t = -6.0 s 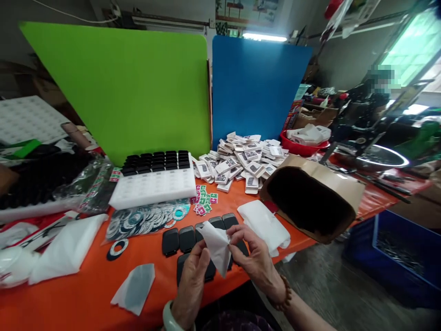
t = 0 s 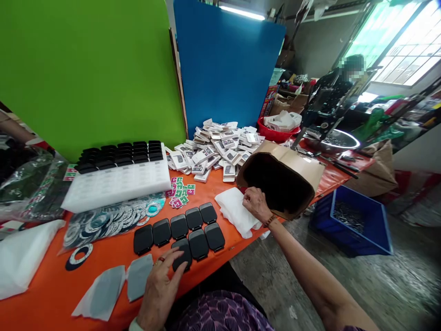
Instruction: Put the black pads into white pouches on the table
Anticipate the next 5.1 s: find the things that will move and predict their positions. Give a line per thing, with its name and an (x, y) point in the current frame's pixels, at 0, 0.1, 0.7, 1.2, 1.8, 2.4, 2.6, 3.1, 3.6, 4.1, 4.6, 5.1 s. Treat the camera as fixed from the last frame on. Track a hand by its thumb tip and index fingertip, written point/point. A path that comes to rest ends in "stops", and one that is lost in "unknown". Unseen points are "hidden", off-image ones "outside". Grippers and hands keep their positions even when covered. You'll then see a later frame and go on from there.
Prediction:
white translucent pouch: (236, 211) (236, 205) (173, 236) (168, 252) (167, 256) (162, 273) (160, 281) (171, 290) (183, 330) (170, 323) (175, 307) outside
white translucent pouch: hidden (237, 208) (178, 239) (175, 255) (200, 245) (191, 279) (192, 279) (185, 263) (199, 282) (196, 282) (187, 269) (188, 274)
left hand: (185, 261)/(184, 253) (194, 254)/(191, 247) (176, 244)/(178, 239) (168, 259)/(163, 262) (156, 264)/(144, 281) (150, 268)/(145, 279) (147, 273)/(143, 283) (151, 279)/(153, 294) (159, 277)/(150, 302) (162, 280)/(161, 282) (162, 280)/(156, 293) (156, 296)/(150, 306)
right hand: (246, 200)/(244, 201) (244, 200)/(243, 201) (191, 249)/(190, 252) (166, 246)/(175, 242) (198, 224)/(198, 222) (171, 269)/(175, 253) (168, 270)/(173, 258) (168, 269)/(175, 273) (183, 273)/(183, 284) (179, 269)/(184, 280) (173, 280)/(178, 277) (176, 285)/(186, 285)

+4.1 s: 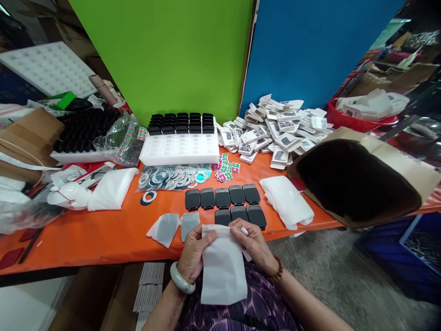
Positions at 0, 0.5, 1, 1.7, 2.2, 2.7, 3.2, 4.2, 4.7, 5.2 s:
white translucent pouch: (223, 266) (227, 256) (228, 282) (220, 259) (216, 258) (217, 255) (226, 246) (224, 229) (224, 237) (216, 236)
white translucent pouch: (246, 245) (239, 232) (240, 236) (243, 256) (258, 219) (241, 213) (250, 228) (247, 238) (247, 225) (229, 231)
black pad: (223, 218) (223, 218) (223, 218) (223, 218) (221, 224) (225, 221) (232, 229) (225, 236) (224, 243) (216, 236)
left hand: (218, 232)/(214, 233) (218, 232)/(210, 240) (214, 242)/(207, 247) (213, 248)/(211, 250) (209, 256)/(213, 263) (212, 251)/(215, 256) (222, 239)/(223, 246) (220, 241)/(212, 231) (221, 243)/(217, 236) (212, 230)/(207, 227)
right hand: (232, 229)/(233, 240) (229, 236)/(229, 235) (232, 240)/(236, 244) (227, 247)/(233, 249) (225, 233)/(224, 217) (227, 219)/(230, 209) (234, 233)/(239, 226) (229, 214)/(237, 224) (229, 228)/(225, 216) (218, 232)/(219, 228)

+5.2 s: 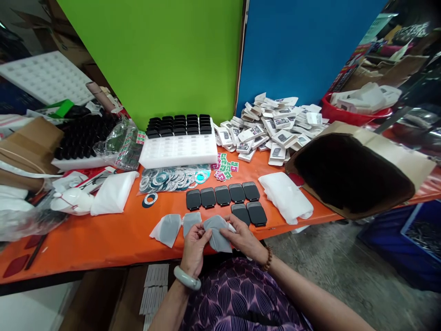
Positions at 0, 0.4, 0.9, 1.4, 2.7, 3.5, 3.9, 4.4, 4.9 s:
white translucent pouch: (218, 234) (212, 223) (210, 223) (212, 216) stops
white translucent pouch: (231, 228) (222, 219) (250, 231) (242, 223) (242, 250) (235, 239) (235, 239) (253, 229) (259, 221)
black pad: (218, 234) (212, 223) (210, 223) hidden hidden hidden hidden hidden hidden
black pad: (240, 213) (240, 213) (240, 213) (240, 213) (240, 213) (240, 214) (248, 210) (253, 217) (249, 226)
left hand: (214, 227)/(209, 225) (201, 231)/(203, 221) (200, 230)/(201, 220) (235, 216)/(232, 215) (235, 229)/(231, 236) (227, 238)/(230, 244) (228, 239)/(232, 243) (246, 231)/(244, 235) (242, 217)/(240, 220)
right hand: (220, 229)/(221, 226) (217, 219)/(216, 212) (215, 219)/(215, 206) (242, 201)/(229, 205) (248, 225)/(250, 230) (241, 224)/(242, 209) (246, 209)/(245, 199) (253, 220)/(251, 209) (248, 223)/(244, 215)

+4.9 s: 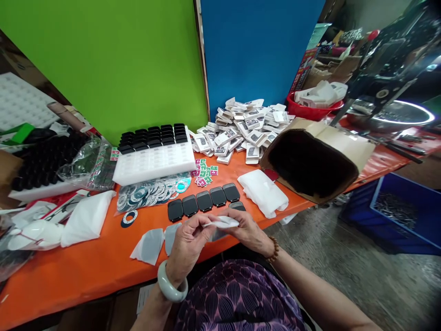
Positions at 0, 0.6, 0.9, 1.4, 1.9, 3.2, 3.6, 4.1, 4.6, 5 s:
white translucent pouch: (220, 226) (207, 224) (204, 230) (210, 223) (222, 213) stops
white translucent pouch: hidden hidden hidden hidden (261, 189) (263, 181) (232, 205) (240, 228) (237, 217) (245, 234)
left hand: (213, 224)/(212, 226) (220, 235)/(217, 230) (219, 232)/(216, 229) (212, 240)/(203, 228) (214, 237)/(210, 228) (230, 209)/(228, 205) (227, 204)/(224, 206) (227, 215)/(220, 228) (228, 220)/(224, 209) (238, 229)/(232, 235)
right hand: (219, 228)/(217, 221) (220, 209)/(220, 203) (216, 229)/(208, 219) (217, 219)/(214, 212) (231, 204)/(228, 201) (272, 174)/(273, 178) (245, 204)/(247, 208) (233, 215)/(233, 211) (238, 213)/(239, 220) (249, 222)/(249, 229)

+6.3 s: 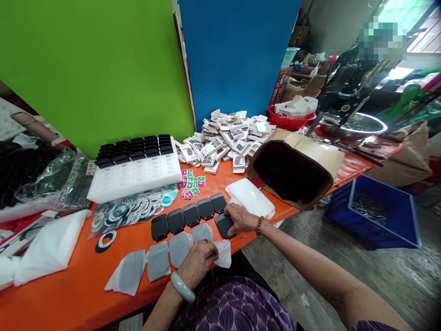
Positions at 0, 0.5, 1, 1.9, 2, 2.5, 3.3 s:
white translucent pouch: (223, 253) (223, 251) (224, 241) (227, 232) (226, 233) (219, 234) (222, 229)
black pad: (225, 225) (229, 221) (230, 225) (230, 237) (228, 239) (217, 241) (220, 229)
left hand: (216, 256)/(219, 261) (216, 255)/(219, 260) (220, 242)/(225, 248) (222, 227)/(223, 228) (216, 223)/(210, 216) (217, 236)/(208, 229) (204, 240)/(200, 232)
right hand: (228, 236)/(225, 216) (229, 220)/(229, 208) (234, 223)/(232, 215) (226, 234)/(224, 218) (228, 218)/(226, 221) (227, 210)/(227, 201) (224, 226)/(221, 216)

